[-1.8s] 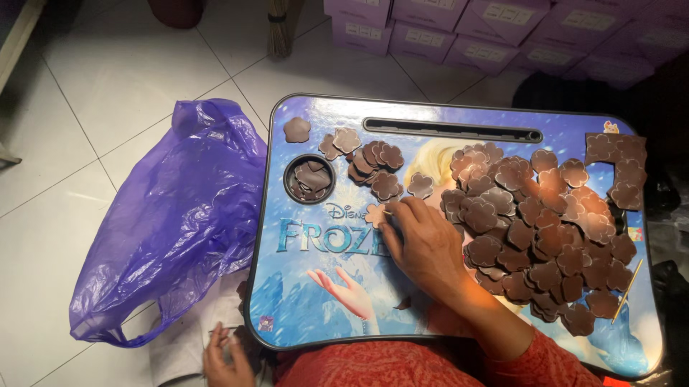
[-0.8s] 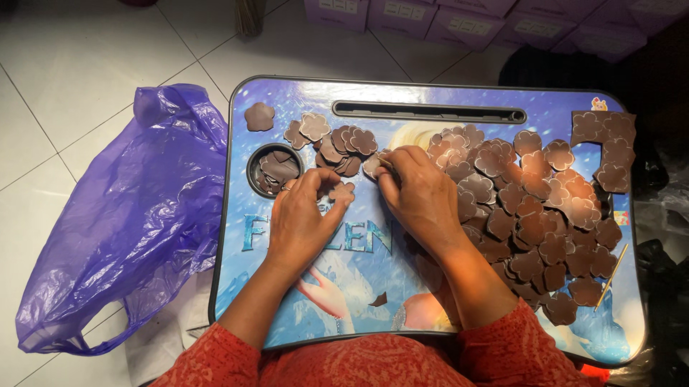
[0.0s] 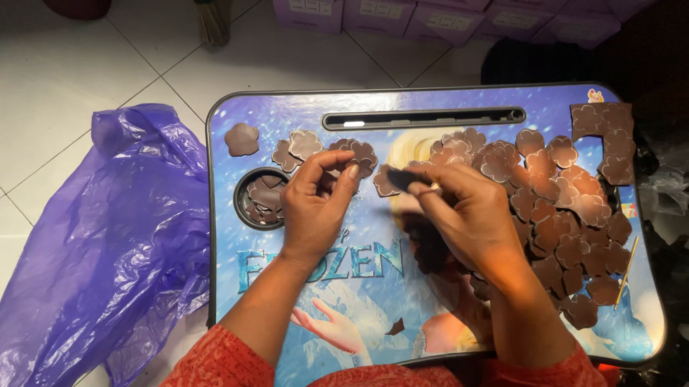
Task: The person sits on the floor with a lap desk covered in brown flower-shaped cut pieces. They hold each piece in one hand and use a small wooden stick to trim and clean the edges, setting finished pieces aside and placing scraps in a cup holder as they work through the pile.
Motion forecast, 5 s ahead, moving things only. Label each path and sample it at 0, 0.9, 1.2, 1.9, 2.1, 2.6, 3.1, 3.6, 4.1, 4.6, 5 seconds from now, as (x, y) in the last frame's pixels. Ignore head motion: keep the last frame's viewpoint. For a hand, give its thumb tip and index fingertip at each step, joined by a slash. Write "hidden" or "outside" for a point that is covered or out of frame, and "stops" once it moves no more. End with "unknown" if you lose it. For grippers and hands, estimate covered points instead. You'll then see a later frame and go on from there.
tan flower template: (347, 172) (411, 189) (412, 200) (389, 215) (386, 216) (394, 212) (401, 210) (407, 205) (395, 210) (394, 214) (392, 215)
thin yellowish stick: hidden (446, 187) (442, 191) (413, 201) (412, 201) (433, 196) (416, 206) (426, 205) (411, 209) stops
brown flower-shaped piece: (404, 178) (394, 221) (396, 218) (384, 219) (382, 220) (392, 218) (394, 216) (393, 218) stops
left hand: (354, 170)/(349, 156) (394, 210)/(382, 189) (398, 237)/(389, 203) (381, 236)/(377, 207) (376, 230)/(375, 206) (379, 220)/(374, 207) (385, 230)/(382, 206) (389, 238)/(379, 207) (384, 231)/(377, 208) stops
right hand: (412, 192)/(406, 168) (420, 192)/(419, 192) (422, 197)/(417, 193) (398, 212)/(403, 202) (397, 213)/(401, 204) (415, 206)/(415, 194) (405, 226)/(409, 204) (409, 221)/(420, 197) (399, 228)/(406, 205) (397, 231)/(407, 208) (394, 233)/(405, 211)

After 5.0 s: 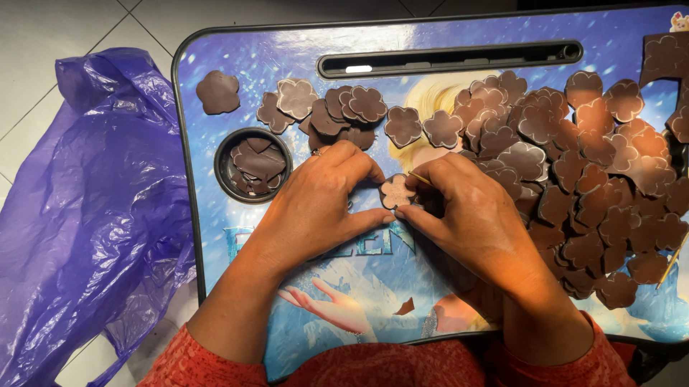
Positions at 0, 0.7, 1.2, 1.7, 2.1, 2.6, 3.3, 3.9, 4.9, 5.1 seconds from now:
tan flower template: (396, 192) (404, 183) (399, 173) (400, 170) (401, 174) (404, 178) (391, 192) (393, 198) (394, 195) (390, 194)
thin yellowish stick: (421, 178) (430, 177) (427, 167) (431, 163) (431, 167) (425, 182) (415, 209) (408, 226) (416, 202) (416, 200)
brown flower-shaped piece: (395, 192) (404, 183) (399, 173) (400, 170) (401, 174) (403, 178) (389, 193) (391, 200) stops
left hand: (386, 213)/(377, 182) (391, 198)/(382, 176) (382, 173)/(377, 164) (384, 170)/(378, 162) (383, 173)/(377, 165) (376, 231)/(401, 182) (383, 305)/(368, 248) (386, 300)/(371, 265) (383, 303)/(378, 250) (375, 288)/(373, 252)
right hand: (401, 207)/(415, 179) (421, 190)/(425, 175) (419, 179)/(421, 166) (420, 176)/(422, 161) (421, 180)/(422, 165) (484, 141)/(465, 143) (383, 202)/(379, 198) (381, 219)/(381, 210) (383, 196)/(382, 189) (382, 191)/(378, 188)

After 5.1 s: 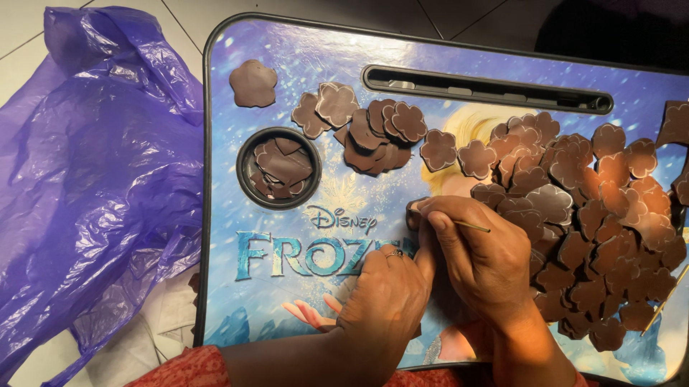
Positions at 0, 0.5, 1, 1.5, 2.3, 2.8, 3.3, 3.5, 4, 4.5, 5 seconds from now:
tan flower template: (418, 209) (421, 213) (420, 210) (424, 214) (434, 213) (440, 215) (452, 217) (457, 217) (465, 221) (465, 227) (459, 228)
thin yellowish stick: (466, 225) (481, 219) (470, 225) (493, 218) (509, 216) (518, 220) (522, 226) (517, 231) (519, 231) (511, 239) (493, 251)
brown flower-shaped piece: (415, 213) (417, 214) (416, 215) (422, 214) (431, 214) (439, 216) (450, 215) (456, 216) (464, 219) (466, 225) (460, 222)
left hand: (391, 299)/(396, 264) (401, 320)/(413, 235) (401, 311)/(406, 248) (409, 323)/(424, 227) (436, 271)/(434, 220) (426, 267)/(438, 221) (438, 240)/(447, 225) (450, 232)/(447, 233) (466, 235)/(456, 232) (454, 235)/(451, 224) (448, 235)/(448, 225)
right hand: (432, 211)/(427, 207) (450, 206)/(444, 201) (439, 214)/(436, 207) (459, 204)/(457, 199) (479, 203)/(478, 202) (489, 205)/(486, 203) (497, 215)/(497, 215) (492, 223)/(495, 222) (498, 225)/(501, 224) (485, 236)/(488, 234) (466, 244)/(471, 240)

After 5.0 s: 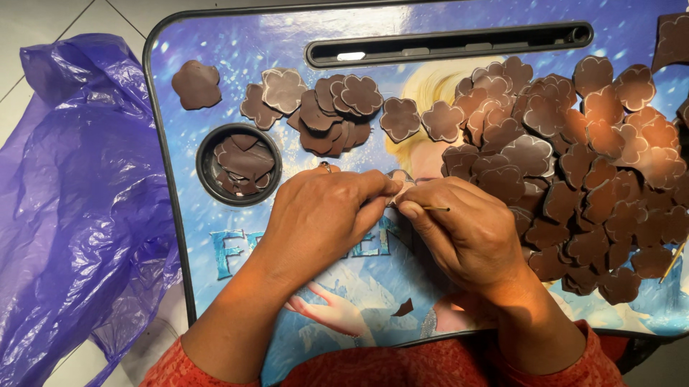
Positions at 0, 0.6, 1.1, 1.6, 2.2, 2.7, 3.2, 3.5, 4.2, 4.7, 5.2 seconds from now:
tan flower template: (401, 189) (399, 193) (398, 192) (403, 192) (411, 192) (410, 200) (370, 148) (356, 130) (529, 263) (507, 273) (478, 241)
thin yellowish stick: (431, 207) (437, 209) (432, 210) (445, 199) (459, 192) (451, 187) (443, 181) (434, 180) (505, 234) (554, 270) (539, 239)
brown flower-shaped piece: (399, 183) (398, 185) (397, 185) (402, 190) (410, 190) (424, 201) (411, 195) (401, 198) (379, 121) (366, 77) (366, 77)
brown flower-shaped piece: (401, 118) (401, 118) (401, 118) (401, 118) (401, 118) (401, 118) (401, 118) (401, 118) (401, 118) (423, 111) (431, 216)
left hand: (388, 199)/(391, 189) (385, 199)/(388, 189) (385, 199)/(387, 191) (388, 200)/(391, 190) (399, 200)/(402, 187) (414, 212)/(398, 181) (365, 156)/(349, 141) (351, 138)/(341, 128) (527, 260)/(525, 238) (454, 136)/(445, 142) (403, 245)/(385, 190)
right hand: (403, 205)/(408, 200) (402, 208)/(404, 200) (403, 205)/(406, 199) (418, 203)/(423, 196) (434, 189)/(435, 185) (512, 171)/(480, 167) (429, 203)/(441, 166) (418, 204)/(434, 176) (510, 269)/(515, 236) (525, 276)/(502, 274) (503, 250)/(496, 227)

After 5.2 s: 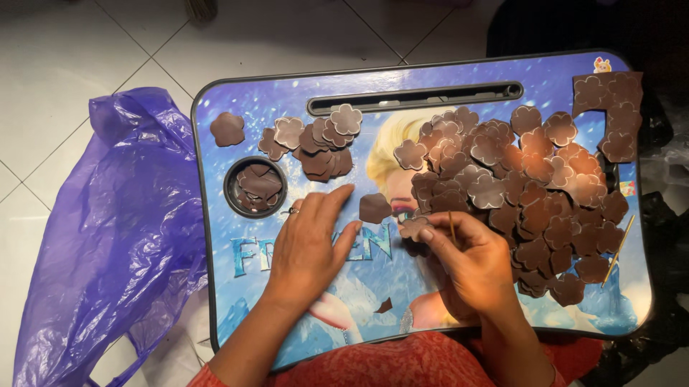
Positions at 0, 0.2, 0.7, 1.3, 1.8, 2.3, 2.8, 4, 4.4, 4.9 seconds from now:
tan flower template: (413, 228) (399, 211) (365, 204) (350, 202) (357, 200) (358, 202) (360, 200) (395, 195) (375, 201) (348, 211)
thin yellowish stick: (451, 226) (436, 209) (396, 189) (373, 193) hidden hidden hidden (442, 200) (417, 196) (382, 201)
brown flower-shaped piece: (375, 207) (370, 208) (353, 203) (344, 202) (354, 201) (356, 201) (357, 200) (347, 200) (343, 207) (346, 213)
left hand: (357, 225)/(346, 191) (358, 225)/(356, 197) (349, 220)/(346, 193) (335, 218)/(335, 195) (346, 214)/(343, 194) (343, 212)/(343, 192) (345, 211)/(344, 192) (347, 211)/(334, 182) (337, 210)/(334, 184) (331, 219)/(331, 205)
right hand: (428, 233)/(426, 219) (416, 213)/(411, 204) (375, 201)/(377, 194) (361, 199)/(366, 191) (378, 206)/(378, 193) (374, 207)/(377, 195) (378, 208)/(379, 195) (412, 202)/(416, 189) (392, 201)/(391, 191) (367, 205)/(362, 197)

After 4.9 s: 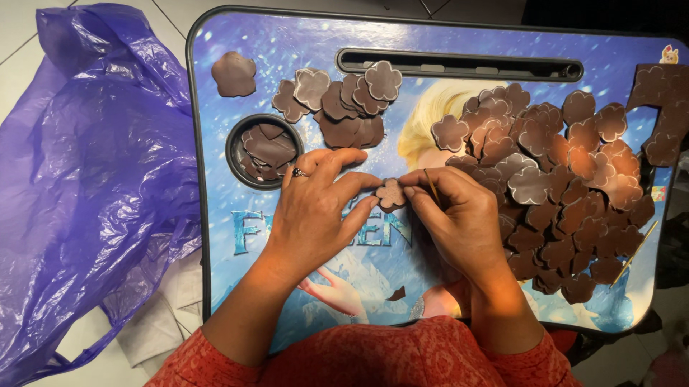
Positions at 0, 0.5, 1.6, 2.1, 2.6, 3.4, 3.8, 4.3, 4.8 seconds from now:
tan flower template: (390, 193) (384, 197) (389, 196) (392, 197) (394, 198) (404, 197) (395, 199) stops
thin yellowish stick: (432, 186) (417, 186) (423, 192) (427, 192) (419, 194) (451, 199) (431, 192) (434, 192) (428, 188)
left hand: (370, 201)/(373, 185) (363, 198)/(368, 184) (376, 198)/(376, 181) (375, 199)/(383, 182) (379, 200)/(385, 181) (391, 229)/(387, 182) (380, 213)/(385, 186) (377, 215)/(384, 183) (383, 207)/(385, 184)
right hand: (411, 188)/(407, 178) (403, 191)/(399, 181) (406, 205)/(409, 180) (411, 209)/(413, 183) (405, 209)/(410, 181) (422, 198)/(427, 187) (411, 198)/(413, 185) stops

